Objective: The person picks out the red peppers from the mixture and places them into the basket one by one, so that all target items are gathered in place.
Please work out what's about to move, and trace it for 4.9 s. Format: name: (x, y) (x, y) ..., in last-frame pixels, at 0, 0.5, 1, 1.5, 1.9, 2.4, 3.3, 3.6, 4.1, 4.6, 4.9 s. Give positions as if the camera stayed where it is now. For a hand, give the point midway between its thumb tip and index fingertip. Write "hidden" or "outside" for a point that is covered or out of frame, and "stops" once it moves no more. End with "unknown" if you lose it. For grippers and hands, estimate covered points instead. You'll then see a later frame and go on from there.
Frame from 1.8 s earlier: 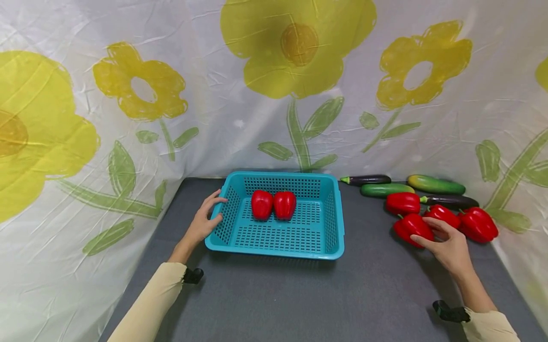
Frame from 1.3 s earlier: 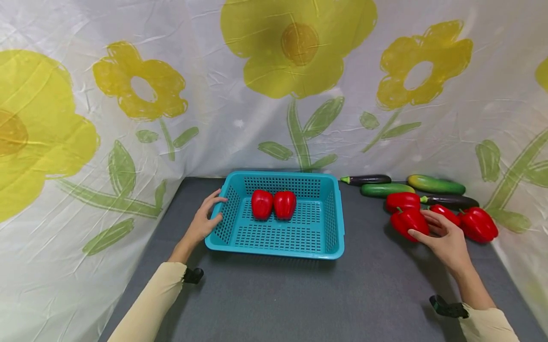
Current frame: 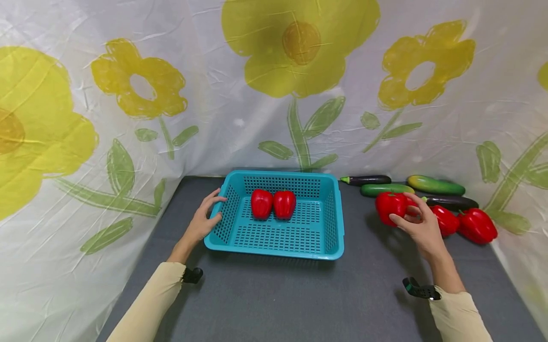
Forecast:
red bell pepper: (391, 208) (384, 206) (375, 200) (368, 195) (367, 193) (352, 193) (325, 195) (313, 194) (305, 195) stops
right hand: (390, 203) (383, 203) (373, 194) (365, 191) (363, 188) (351, 187) (324, 186) (311, 185) (302, 184) stops

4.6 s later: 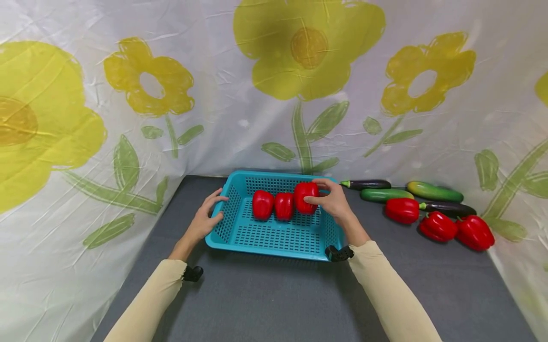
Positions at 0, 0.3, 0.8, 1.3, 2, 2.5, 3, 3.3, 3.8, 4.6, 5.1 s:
red bell pepper: (307, 198) (306, 199) (314, 207) stops
right hand: (302, 189) (302, 190) (306, 185) (316, 183) (340, 192) (355, 199) (372, 203) (384, 202) (401, 196) (398, 195) (391, 199)

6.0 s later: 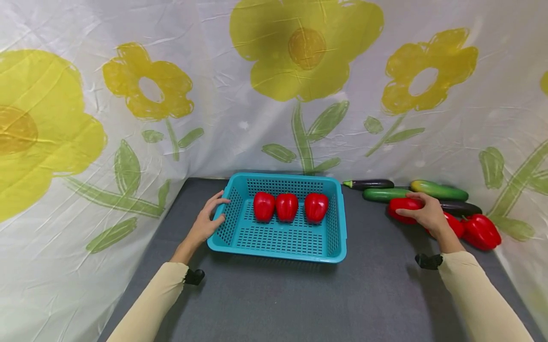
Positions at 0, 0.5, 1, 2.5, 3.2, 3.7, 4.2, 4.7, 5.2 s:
red bell pepper: (406, 210) (401, 207) (398, 204) (388, 204) (383, 207) (375, 207) (371, 207) (366, 205) (357, 202)
right hand: (392, 201) (393, 197) (390, 195) (379, 198) (376, 201) (372, 199) (364, 197) (357, 196) (351, 194)

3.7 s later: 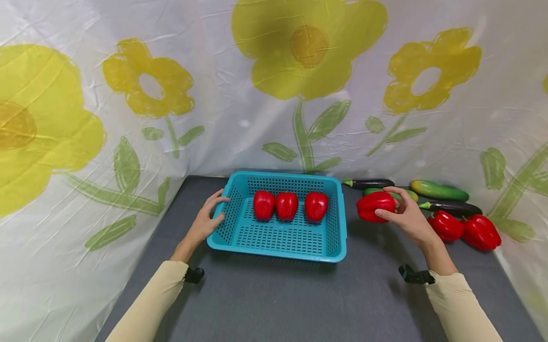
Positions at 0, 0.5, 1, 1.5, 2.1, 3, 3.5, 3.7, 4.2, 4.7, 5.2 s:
red bell pepper: (376, 207) (371, 207) (367, 205) (358, 202) (346, 196) (326, 191) (314, 189) (307, 191) (288, 198) (275, 206) (270, 213)
right hand: (372, 199) (364, 197) (358, 196) (351, 193) (340, 190) (324, 183) (312, 181) (305, 182) (286, 188) (273, 196) (267, 203)

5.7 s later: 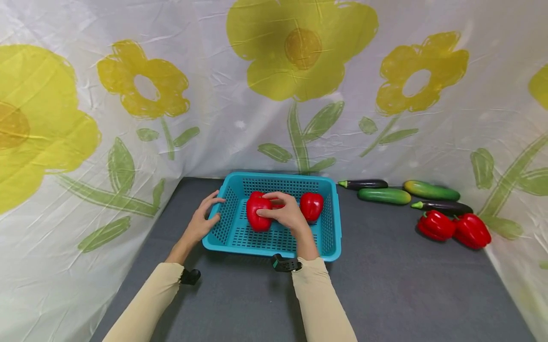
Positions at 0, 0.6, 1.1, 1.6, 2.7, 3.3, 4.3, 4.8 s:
red bell pepper: (259, 215) (256, 215) (258, 220) (258, 224) (244, 234) stops
right hand: (255, 203) (253, 206) (254, 210) (255, 213) (258, 211) (261, 210) (283, 206) (293, 207)

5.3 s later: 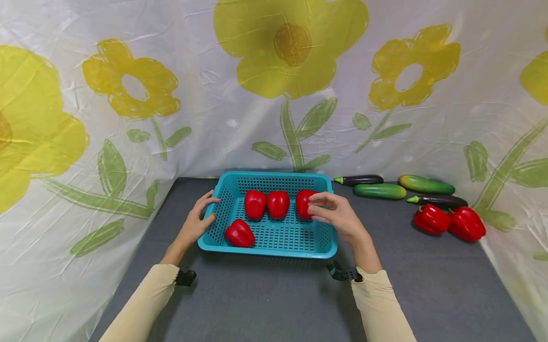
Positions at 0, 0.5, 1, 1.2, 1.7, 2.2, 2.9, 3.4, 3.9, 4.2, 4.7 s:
right hand: (303, 204) (326, 203) (354, 206) (366, 209) (395, 212) (414, 207) (425, 206) (423, 209) stops

